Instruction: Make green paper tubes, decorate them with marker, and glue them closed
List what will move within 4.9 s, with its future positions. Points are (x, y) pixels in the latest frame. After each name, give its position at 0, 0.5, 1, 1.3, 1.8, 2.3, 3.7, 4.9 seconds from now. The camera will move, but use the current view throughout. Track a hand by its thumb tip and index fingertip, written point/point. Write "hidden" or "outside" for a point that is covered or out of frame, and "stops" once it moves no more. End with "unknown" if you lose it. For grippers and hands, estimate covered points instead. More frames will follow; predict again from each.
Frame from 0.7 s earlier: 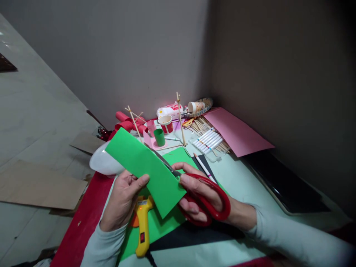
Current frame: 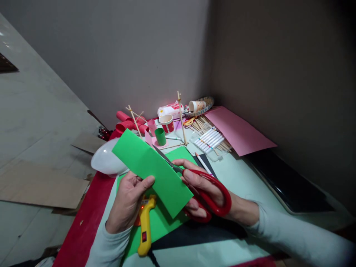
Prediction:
green paper strip: (153, 171) (155, 172) (159, 178) (157, 180) (163, 185) (167, 188) (171, 206) (176, 215)
red-handled scissors: (195, 185) (196, 186) (197, 187) (197, 189) (197, 187) (197, 186) (195, 193) (193, 191)
left hand: (157, 175)/(153, 170) (161, 176)/(155, 169) (140, 164)/(143, 163) (145, 167)/(144, 168) (152, 171)/(149, 177) (153, 173)/(147, 182) (149, 173)/(151, 169) (157, 176)/(159, 174)
right hand: (184, 170)/(172, 170) (182, 170)/(171, 168) (184, 176)/(170, 172) (182, 177)/(167, 164) (183, 176)/(168, 161) (183, 175)/(169, 159) (181, 182)/(168, 160) (177, 180)/(169, 158)

